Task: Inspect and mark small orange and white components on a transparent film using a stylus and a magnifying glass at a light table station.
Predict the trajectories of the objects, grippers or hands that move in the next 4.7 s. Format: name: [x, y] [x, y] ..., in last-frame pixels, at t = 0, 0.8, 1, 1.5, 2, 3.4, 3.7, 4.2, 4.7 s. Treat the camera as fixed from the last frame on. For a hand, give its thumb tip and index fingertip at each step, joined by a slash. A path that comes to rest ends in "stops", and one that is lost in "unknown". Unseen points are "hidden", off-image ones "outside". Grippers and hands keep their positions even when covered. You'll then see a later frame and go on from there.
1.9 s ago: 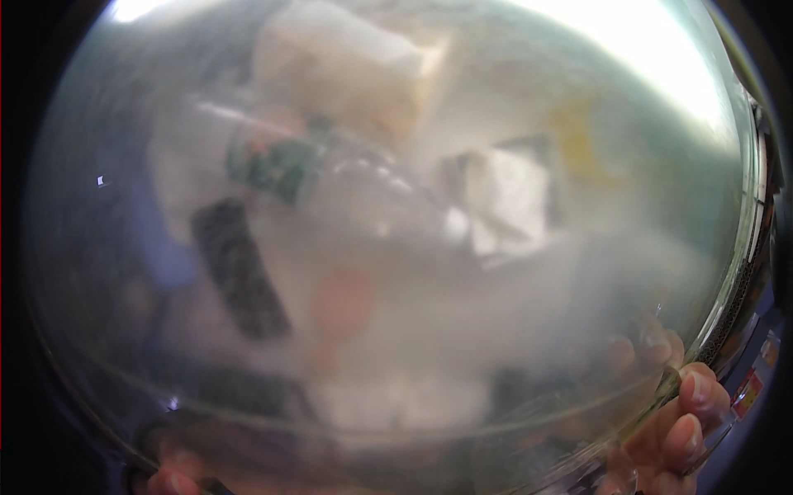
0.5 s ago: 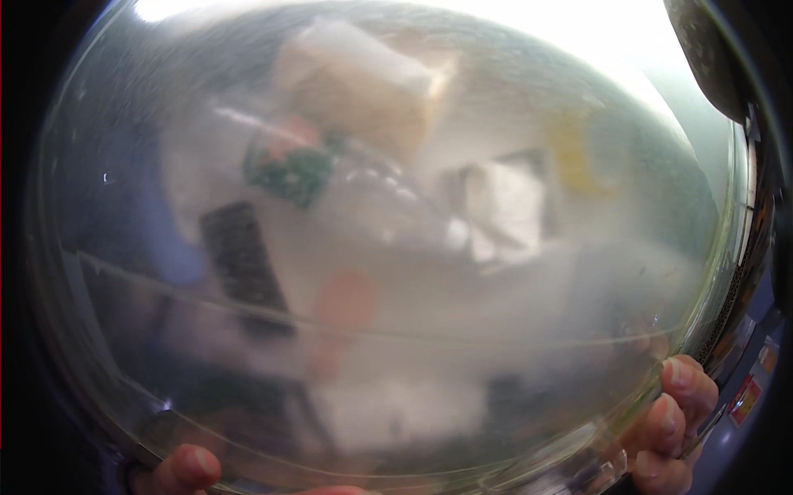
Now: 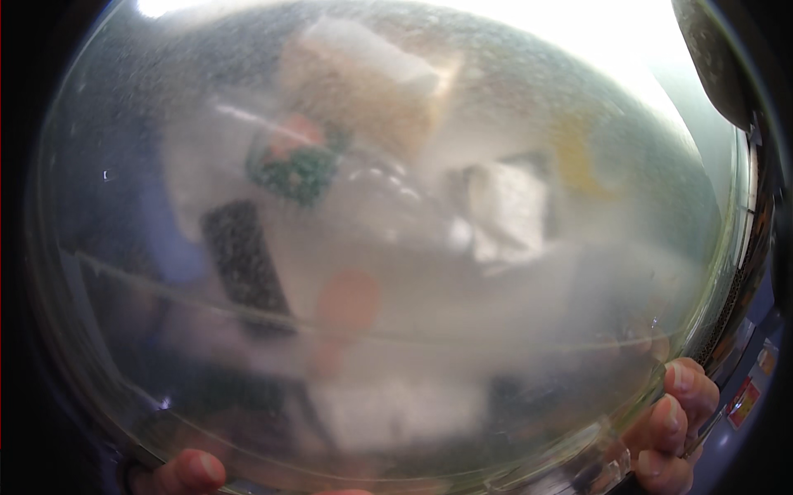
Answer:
black magnifying loupe with clear base: [576, 473] [522, 490] outside [530, 476] outside [599, 466] [671, 405] [709, 324] [703, 332]
thin wooden stylus: hidden hidden hidden hidden hidden hidden outside [661, 457] [681, 441]
right hand: [622, 451]/[652, 448] [589, 492]/outside outside [581, 467]/[566, 489] [575, 491]/outside [582, 471]/[684, 394] [616, 464]/[718, 318] [682, 379]/[748, 261] [660, 384]/[743, 273]

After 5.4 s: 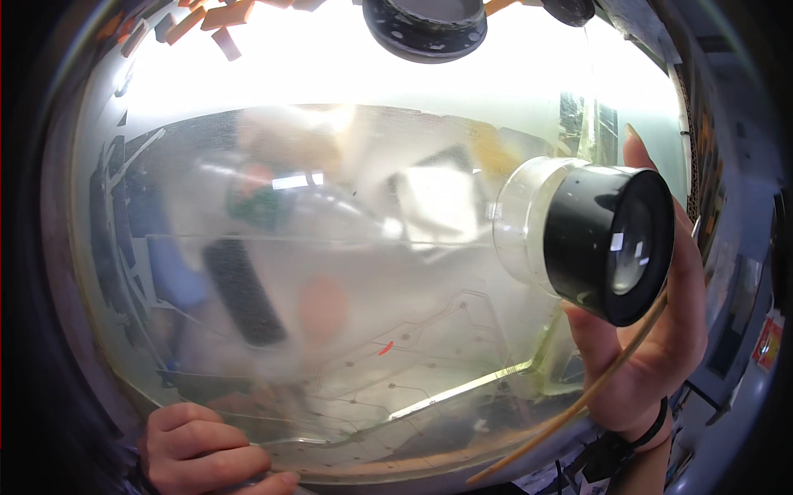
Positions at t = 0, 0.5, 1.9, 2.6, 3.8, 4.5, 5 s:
transparent film with circuit pattern: [378, 402] [378, 402] [378, 402] [378, 402] [378, 402] [407, 370] [416, 381]
black magnifying loupe with clear base: [587, 239] [592, 226] [617, 193] stops
thin wooden stylus: [607, 375] [601, 367] [625, 374] [660, 358] [686, 479] outside outside
left hand: outside/[273, 477] outside/[283, 481] outside outside/[246, 487] outside/[261, 471] outside/[292, 477] outside/[255, 451]
right hand: [569, 306]/[659, 169] [579, 275]/[642, 161] [625, 254]/[650, 188] [668, 244]/[677, 188] [732, 340]/[733, 211] [558, 492]/[678, 300] [553, 456]/[704, 409]

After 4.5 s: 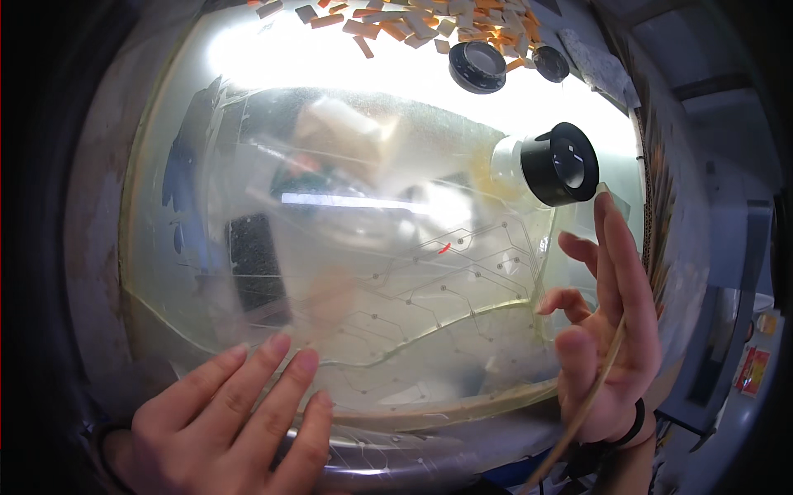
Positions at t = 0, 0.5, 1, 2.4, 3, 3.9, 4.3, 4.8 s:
transparent film with circuit pattern: [415, 340] [424, 348] [430, 367] [420, 369] [426, 360] [432, 361] [433, 361] [417, 349]
thin wooden stylus: [592, 396] [575, 409] [586, 406] [597, 404] [580, 403] [588, 400] [587, 399] [659, 413]
left hand: [336, 471]/[314, 408] [323, 491]/[303, 345] outside/[320, 363] outside/[312, 349] outside/[307, 362] outside/[319, 369] outside/[324, 371] outside/[326, 370]
right hand: [577, 360]/[617, 216] [561, 353]/[649, 242] [578, 352]/[674, 276] [585, 345]/[586, 265] [562, 322]/[568, 274] [580, 322]/[590, 253] [580, 322]/[594, 249] [701, 335]/[653, 227]

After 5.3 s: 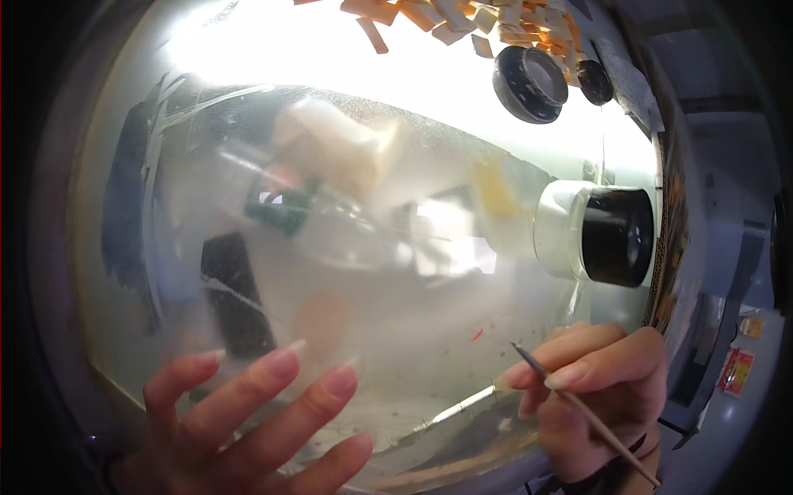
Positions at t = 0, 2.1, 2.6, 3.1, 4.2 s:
thin wooden stylus: [582, 411] [551, 379] [550, 374] [556, 386] [558, 382]
left hand: outside/[352, 444] outside/[348, 459] outside/[349, 461] unknown
right hand: [544, 416]/[579, 375] [522, 388]/[565, 361] [506, 406]/[541, 375] [520, 404]/[551, 375] [521, 400]/[557, 369]

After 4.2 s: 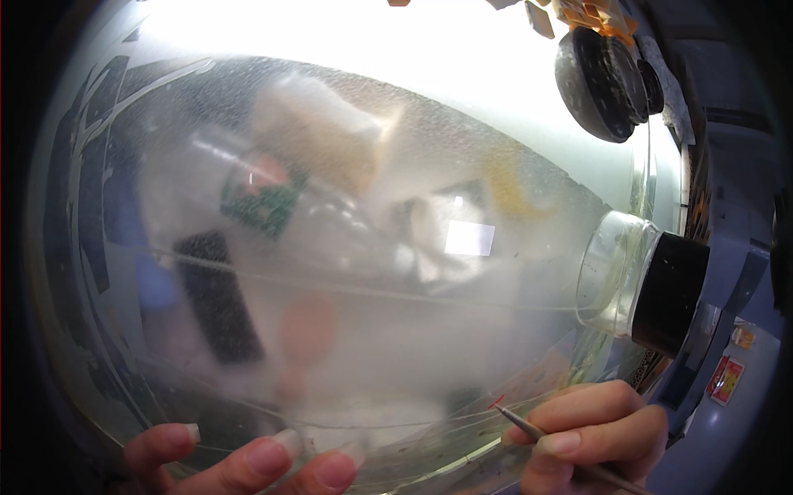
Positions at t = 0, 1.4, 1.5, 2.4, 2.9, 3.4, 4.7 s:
black magnifying loupe with clear base: [648, 285] [648, 285] [648, 285] [648, 285] [648, 285] [648, 285] [684, 306]
thin wooden stylus: [575, 455] [656, 491] [671, 470] [731, 248] stops
right hand: [532, 466]/[576, 443] [640, 489]/outside [681, 441]/[711, 434] unknown

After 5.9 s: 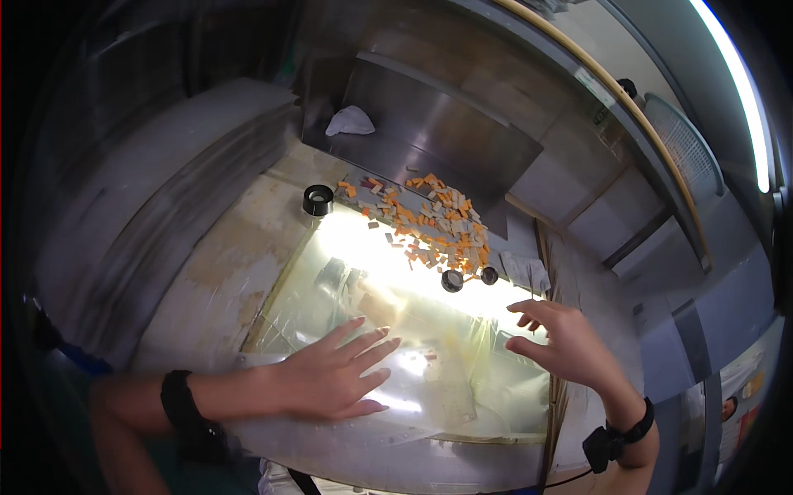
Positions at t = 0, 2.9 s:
transparent film with circuit pattern: [396, 390] [608, 390]
left hand: [376, 412]/[387, 369] [545, 430]/[564, 445]
right hand: [506, 345]/[514, 310] [636, 442]/[639, 436]

